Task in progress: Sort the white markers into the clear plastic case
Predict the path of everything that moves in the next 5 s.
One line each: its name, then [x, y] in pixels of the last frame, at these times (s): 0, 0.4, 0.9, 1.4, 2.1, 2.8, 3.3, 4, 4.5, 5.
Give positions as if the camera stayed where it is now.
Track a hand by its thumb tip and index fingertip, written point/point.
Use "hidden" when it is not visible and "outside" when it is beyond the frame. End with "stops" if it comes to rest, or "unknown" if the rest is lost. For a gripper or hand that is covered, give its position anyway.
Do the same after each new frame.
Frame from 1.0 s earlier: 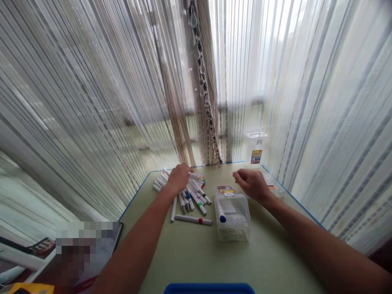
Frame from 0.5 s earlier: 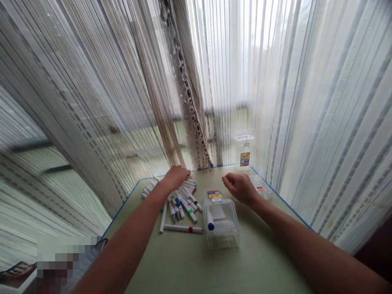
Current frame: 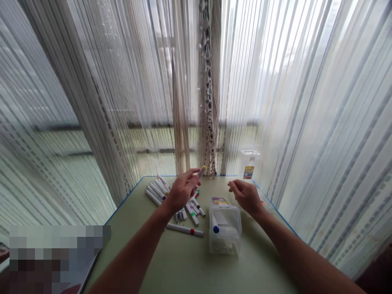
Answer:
white marker with yellow ends: [198, 176] [204, 183] [213, 186] [212, 194] [212, 195] stops
left hand: [201, 175]/[204, 172] [205, 190]/[208, 183] [199, 183]/[205, 185] [191, 193]/[196, 192] [198, 197]/[199, 196] [198, 196]/[199, 194] [202, 201]/[202, 196] [201, 197]/[201, 198] [202, 198]/[201, 198] [204, 200]/[202, 196]
right hand: [230, 182]/[230, 191] [209, 172]/[205, 169] [231, 181]/[229, 184] [227, 194]/[226, 190] [226, 195]/[226, 191] [226, 196]/[226, 193] [228, 194]/[228, 194] [226, 196]/[226, 195] [227, 196]/[227, 196] [228, 199]/[228, 191]

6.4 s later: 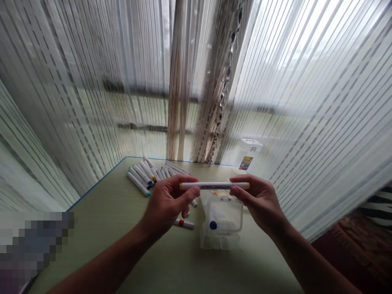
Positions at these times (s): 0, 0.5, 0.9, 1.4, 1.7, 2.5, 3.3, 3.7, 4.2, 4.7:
left hand: [202, 190]/[198, 184] [199, 184]/[199, 186] [199, 184]/[200, 182] [198, 184]/[200, 186] [200, 188]/[199, 184] [198, 185]/[201, 186] [196, 183]/[201, 185] [194, 187]/[199, 181] [194, 182]/[200, 182] [191, 187]/[199, 181]
right hand: [230, 190]/[230, 181] [232, 186]/[230, 185] [234, 187]/[230, 180] [236, 183]/[232, 183] [235, 185]/[231, 182] [239, 183]/[233, 184] [240, 184]/[235, 185] [240, 188]/[232, 180] [241, 182]/[233, 185] [242, 186]/[234, 182]

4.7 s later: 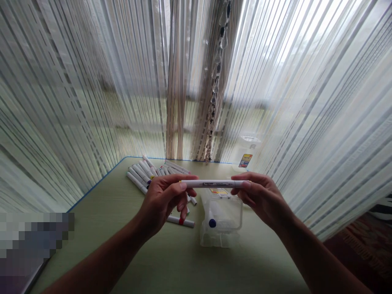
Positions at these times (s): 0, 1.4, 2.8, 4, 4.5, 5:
left hand: [189, 185]/[197, 179] [200, 187]/[200, 183] [191, 177]/[198, 175] [201, 189]/[200, 182] [203, 193]/[199, 185] [199, 186]/[200, 185]
right hand: [240, 183]/[232, 180] [237, 184]/[231, 183] [247, 176]/[235, 173] [237, 182]/[233, 182] [232, 191]/[230, 183] [234, 188]/[232, 184]

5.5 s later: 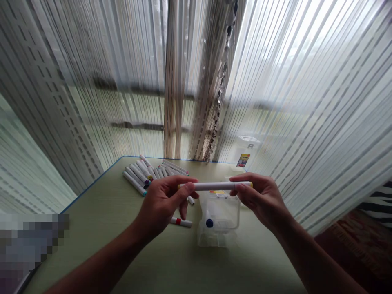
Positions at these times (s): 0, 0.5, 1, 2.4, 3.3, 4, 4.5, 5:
right hand: [234, 185]/[229, 182] [239, 181]/[232, 183] [240, 180]/[232, 179] [232, 187]/[229, 182] [231, 188]/[228, 182] [241, 179]/[232, 177] [233, 187]/[230, 181] [235, 186]/[232, 180]

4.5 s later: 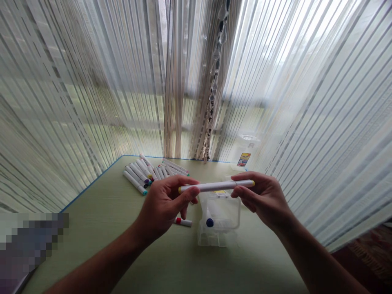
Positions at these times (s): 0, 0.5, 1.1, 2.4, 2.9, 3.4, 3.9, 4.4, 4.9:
left hand: [200, 190]/[198, 187] [198, 189]/[198, 183] [200, 192]/[198, 189] [187, 176]/[194, 177] [201, 192]/[197, 186] [202, 193]/[198, 188] [196, 183]/[198, 182] [187, 178]/[195, 177] [199, 188]/[197, 186]
right hand: [234, 187]/[231, 181] [235, 186]/[232, 179] [233, 188]/[231, 183] [248, 178]/[232, 176] [234, 188]/[231, 184] [235, 188]/[232, 183] [244, 180]/[232, 177] [247, 178]/[232, 176] [234, 186]/[230, 178]

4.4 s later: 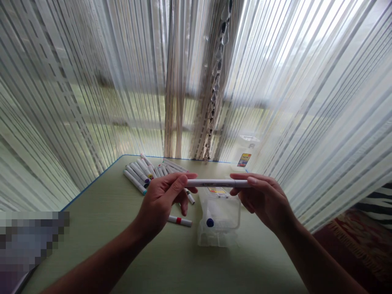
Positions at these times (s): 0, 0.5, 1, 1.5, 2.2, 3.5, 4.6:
left hand: [188, 177]/[195, 176] [200, 188]/[198, 185] [203, 192]/[199, 190] [202, 192]/[199, 188] [191, 177]/[196, 177] [195, 182]/[195, 180] [197, 182]/[197, 180]
right hand: [247, 178]/[233, 175] [235, 186]/[231, 178] [234, 187]/[231, 181] [233, 188]/[231, 183] [245, 178]/[232, 174] [238, 180]/[232, 176] [237, 183]/[231, 177]

